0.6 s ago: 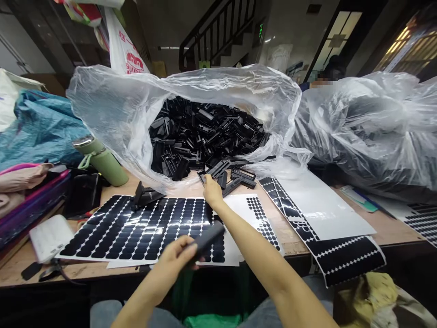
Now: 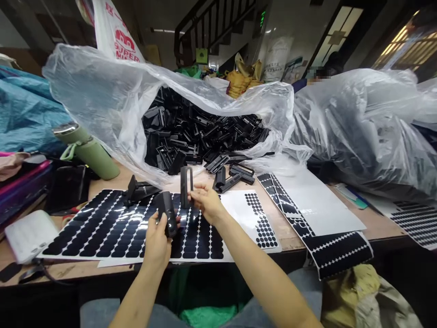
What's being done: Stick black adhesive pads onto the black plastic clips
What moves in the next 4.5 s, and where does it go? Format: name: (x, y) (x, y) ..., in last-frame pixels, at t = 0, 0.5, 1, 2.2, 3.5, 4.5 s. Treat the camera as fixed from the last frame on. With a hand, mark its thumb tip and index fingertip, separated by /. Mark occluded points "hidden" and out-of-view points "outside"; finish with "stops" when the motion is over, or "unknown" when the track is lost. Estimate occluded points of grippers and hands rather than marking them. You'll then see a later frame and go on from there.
black plastic clip: (168, 214) (186, 215) (188, 223) (200, 239) (207, 236) (211, 236)
black plastic clip: (186, 187) (195, 215) (194, 225) (202, 246) (210, 245) (215, 243)
left hand: (168, 212)/(167, 209) (201, 219)/(194, 207) (193, 221)/(198, 214) (210, 225)/(215, 233) (214, 226)/(219, 230) (216, 225)/(221, 232)
right hand: (191, 193)/(194, 187) (219, 205)/(220, 203) (221, 207)/(221, 204) (213, 238)/(213, 246) (224, 231)/(228, 226) (225, 229)/(225, 236)

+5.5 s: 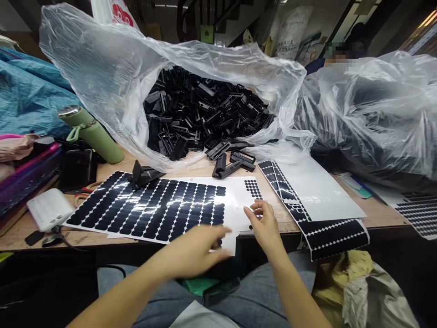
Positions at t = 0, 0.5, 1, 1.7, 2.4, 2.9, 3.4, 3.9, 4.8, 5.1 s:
black plastic clip: (219, 166) (221, 163) (209, 172) (206, 203) (202, 200) (200, 199) (206, 205) (209, 208) (209, 171) (201, 179)
black plastic clip: (231, 169) (231, 169) (231, 169) (231, 169) (231, 169) (231, 169) (231, 169) (231, 169) (231, 169) (208, 188)
left hand: (229, 244)/(232, 227) (227, 171)/(217, 165) (208, 181)/(205, 173) (213, 206)/(212, 196) (202, 203)/(199, 194) (201, 203)/(198, 194) (204, 211)/(204, 200) (207, 216)/(206, 204) (213, 183)/(214, 181) (197, 181)/(195, 189)
right hand: (246, 208)/(250, 209) (249, 191)/(251, 191) (246, 181)/(246, 183) (221, 194)/(221, 201) (220, 210)/(221, 209) (214, 209)/(214, 212) (227, 197)/(229, 203) (229, 202)/(231, 207) (229, 194)/(230, 196) (223, 197)/(223, 196)

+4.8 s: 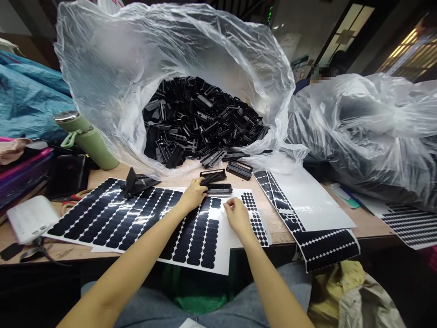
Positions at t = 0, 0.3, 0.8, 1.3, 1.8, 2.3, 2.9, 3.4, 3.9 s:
black plastic clip: (207, 180) (198, 188) (192, 193) (204, 205) (205, 206) (205, 206) (157, 194) (161, 194) (167, 187)
black plastic clip: (219, 190) (206, 198) (198, 200) (205, 213) (207, 215) (205, 216) (155, 203) (158, 201) (166, 192)
sheet of oblong black adhesive pads: (140, 221) (140, 221) (140, 221) (140, 221) (140, 221) (140, 221) (124, 214) (120, 214) (130, 216)
left hand: (210, 192)/(211, 190) (194, 190)/(192, 198) (188, 194)/(186, 202) (195, 203)/(196, 204) (196, 205)/(198, 206) (195, 204)/(196, 205) (149, 199)/(145, 210) (151, 200)/(150, 208) (155, 194)/(156, 195)
right hand: (226, 204)/(227, 206) (220, 206)/(220, 206) (216, 206)/(214, 208) (225, 206)/(227, 212) (227, 209)/(228, 213) (229, 207)/(232, 208) (206, 236)/(191, 236) (189, 243)/(186, 228) (188, 246)/(188, 231)

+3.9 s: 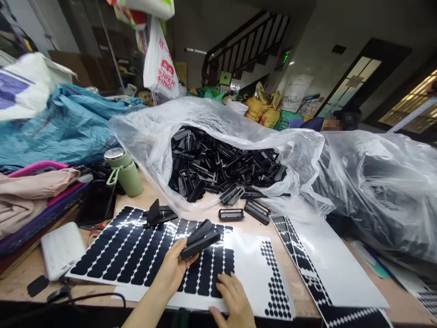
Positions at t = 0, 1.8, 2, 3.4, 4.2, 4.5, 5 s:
black plastic clip: (199, 233) (154, 239) (159, 232) (235, 254) hidden hidden hidden
black plastic clip: (201, 244) (155, 253) (162, 245) (236, 269) hidden hidden hidden
left hand: (187, 239)/(188, 241) (141, 243)/(135, 252) (146, 238)/(146, 241) (221, 256)/(223, 257) outside (239, 229)/(238, 225) (226, 218)/(231, 214)

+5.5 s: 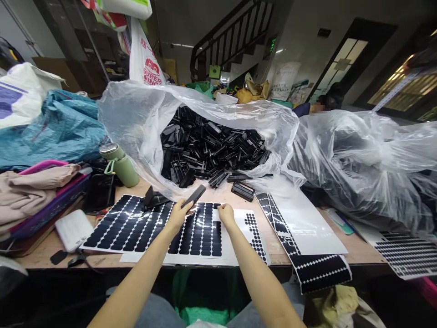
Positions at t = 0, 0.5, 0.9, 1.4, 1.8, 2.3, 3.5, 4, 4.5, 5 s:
black plastic clip: (213, 207) (204, 226) (210, 234) (212, 235) (212, 235) (216, 233) (214, 235) hidden hidden hidden
black plastic clip: hidden hidden hidden hidden hidden hidden hidden (190, 182) (192, 181) (194, 228)
right hand: (218, 204)/(219, 206) (217, 218)/(219, 224) (213, 232)/(214, 238) (214, 234)/(214, 239) (216, 231)/(219, 231) (249, 223)/(248, 224) (223, 229)/(224, 230) (231, 236)/(234, 235) (219, 205)/(221, 203) (221, 206)/(221, 205)

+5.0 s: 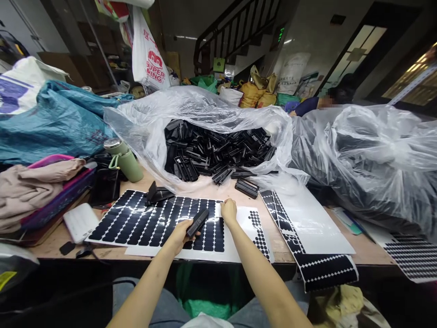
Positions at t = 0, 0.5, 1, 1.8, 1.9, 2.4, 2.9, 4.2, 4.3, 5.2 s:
black plastic clip: (197, 223) (198, 222) (205, 234) (210, 238) (210, 237) (219, 230) (223, 229) hidden hidden hidden
pair of black plastic clips: hidden hidden hidden hidden hidden hidden hidden (183, 171) (184, 175) (196, 215)
left hand: (195, 219)/(197, 222) (194, 218)/(197, 221) (209, 223)/(212, 230) (213, 225)/(216, 234) (214, 226)/(217, 234) (214, 223)/(218, 229) (218, 223)/(223, 229) (198, 166)/(190, 165) unknown
right hand: (224, 202)/(224, 201) (220, 199)/(220, 202) (212, 230)/(215, 235) (216, 233)/(218, 238) (217, 232)/(219, 238) (250, 216)/(250, 215) (242, 220)/(241, 223) (242, 235)/(245, 235) (243, 233)/(245, 233) (221, 218)/(221, 223)

